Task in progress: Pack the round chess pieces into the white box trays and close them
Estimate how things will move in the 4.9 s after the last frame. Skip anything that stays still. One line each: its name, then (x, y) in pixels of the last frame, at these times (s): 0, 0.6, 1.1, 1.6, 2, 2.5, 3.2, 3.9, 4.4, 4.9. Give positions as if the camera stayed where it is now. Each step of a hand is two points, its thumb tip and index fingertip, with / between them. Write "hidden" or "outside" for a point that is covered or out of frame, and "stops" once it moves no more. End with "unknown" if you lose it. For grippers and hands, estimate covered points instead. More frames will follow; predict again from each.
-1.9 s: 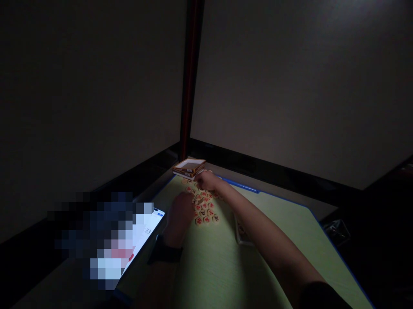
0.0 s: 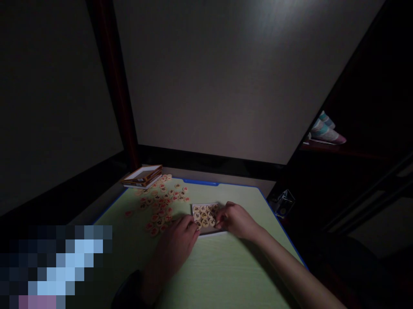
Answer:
left hand: (195, 230)/(197, 233) (197, 232)/(198, 235) (197, 232)/(198, 235) (197, 233)/(198, 235) (181, 220)/(182, 224) (142, 202)/(143, 209) (153, 212)/(155, 214) (138, 210)/(142, 213) (150, 211)/(151, 215) (152, 211)/(153, 215)
right hand: (221, 225)/(217, 225) (222, 223)/(219, 227) (221, 223)/(217, 226) (220, 224)/(216, 225) (227, 200)/(224, 203) (210, 194)/(207, 197) (171, 201)/(163, 206) (154, 209)/(155, 209) (145, 190)/(147, 177) (152, 183)/(150, 176)

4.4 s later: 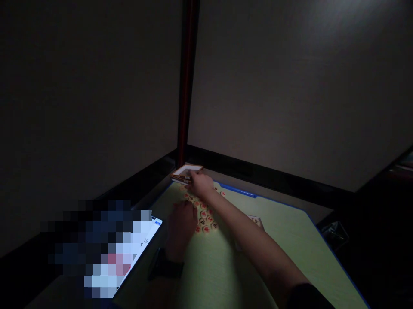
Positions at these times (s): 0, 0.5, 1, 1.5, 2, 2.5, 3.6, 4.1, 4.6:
stack of brown and white box lids: (187, 173) (188, 172) (221, 174) (274, 208) (277, 205) stops
empty white box tray: (181, 181) (181, 181) (181, 181) (189, 176) (207, 172) (262, 192) (287, 207) stops
left hand: (192, 208)/(191, 212) (194, 208)/(193, 212) (193, 205)/(192, 210) (192, 184)/(189, 182) (211, 184)/(209, 186) (255, 216)/(263, 208) (183, 203)/(186, 202) stops
right hand: (187, 187)/(190, 175) (194, 181)/(192, 174) (234, 187)/(233, 182) (285, 227)/(285, 214) (296, 211)/(297, 208) (272, 199)/(270, 212) (198, 183)/(189, 180) (198, 183)/(190, 184) (196, 186)/(193, 184)

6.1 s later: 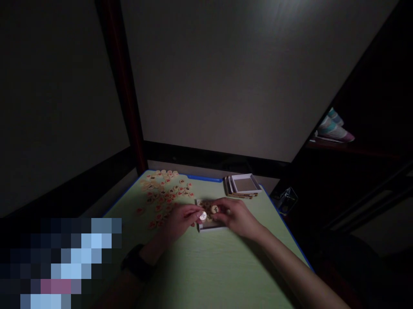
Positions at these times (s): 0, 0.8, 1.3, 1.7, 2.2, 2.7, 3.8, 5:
round wooden chess piece: (215, 209) (209, 222) (209, 222) (209, 222) (209, 222) (209, 222) (209, 222) hidden
round wooden chess piece: (203, 215) (200, 211) (205, 221) (203, 224) (201, 221) (201, 221) (201, 221) hidden
left hand: (204, 213)/(204, 212) (201, 211)/(197, 209) (195, 210)/(193, 216) (195, 215)/(195, 223) (202, 228)/(204, 220) (193, 228)/(184, 237) (196, 229)/(194, 233) (199, 231)/(196, 231)
right hand: (212, 216)/(209, 209) (209, 215)/(205, 214) (208, 222)/(203, 224) (206, 222)/(203, 227) (220, 221)/(213, 226) (238, 206)/(233, 209) (229, 212)/(235, 220) (153, 189)/(153, 188)

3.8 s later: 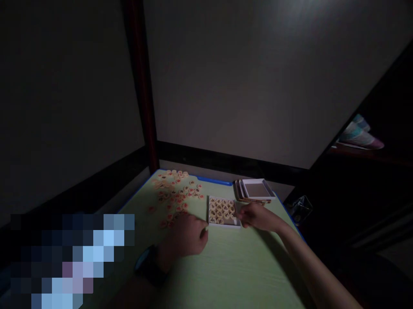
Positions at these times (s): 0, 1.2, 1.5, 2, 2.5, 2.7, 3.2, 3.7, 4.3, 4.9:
left hand: (206, 232)/(204, 237) (209, 235)/(205, 235) (191, 215)/(191, 219) (168, 198)/(168, 196) (167, 200)/(168, 202) (168, 200)/(168, 201) (166, 200)/(167, 203) (161, 201)/(164, 202) stops
right hand: (241, 218)/(246, 227) (165, 188)/(165, 187) (167, 190)/(164, 186) (190, 177)/(186, 176) (190, 180)/(187, 184) (191, 178)/(188, 181) (179, 178)/(176, 176) (179, 180)/(174, 181) (162, 182)/(157, 180) (167, 180)/(161, 181)

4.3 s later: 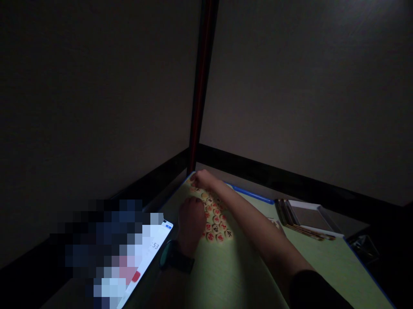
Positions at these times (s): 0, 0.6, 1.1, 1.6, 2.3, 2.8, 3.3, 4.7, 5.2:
right hand: (196, 185)/(191, 182) (201, 183)/(194, 183) (205, 197)/(203, 196) (206, 196)/(201, 196) (193, 192)/(185, 192) (197, 196)/(188, 194) (198, 195)/(195, 195) (195, 191)/(190, 187) (202, 179)/(199, 179)

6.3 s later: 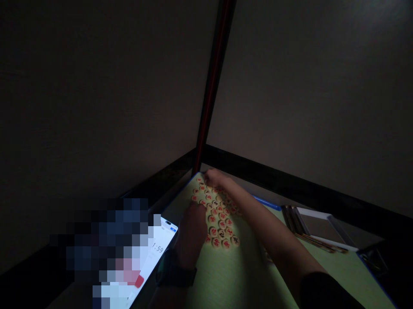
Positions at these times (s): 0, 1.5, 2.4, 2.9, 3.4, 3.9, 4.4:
right hand: (208, 183)/(205, 183) (222, 186)/(217, 187) (209, 189)/(202, 188) (208, 192)/(202, 189) (213, 191)/(207, 193) (329, 252)/(320, 249) (317, 250)/(304, 247)

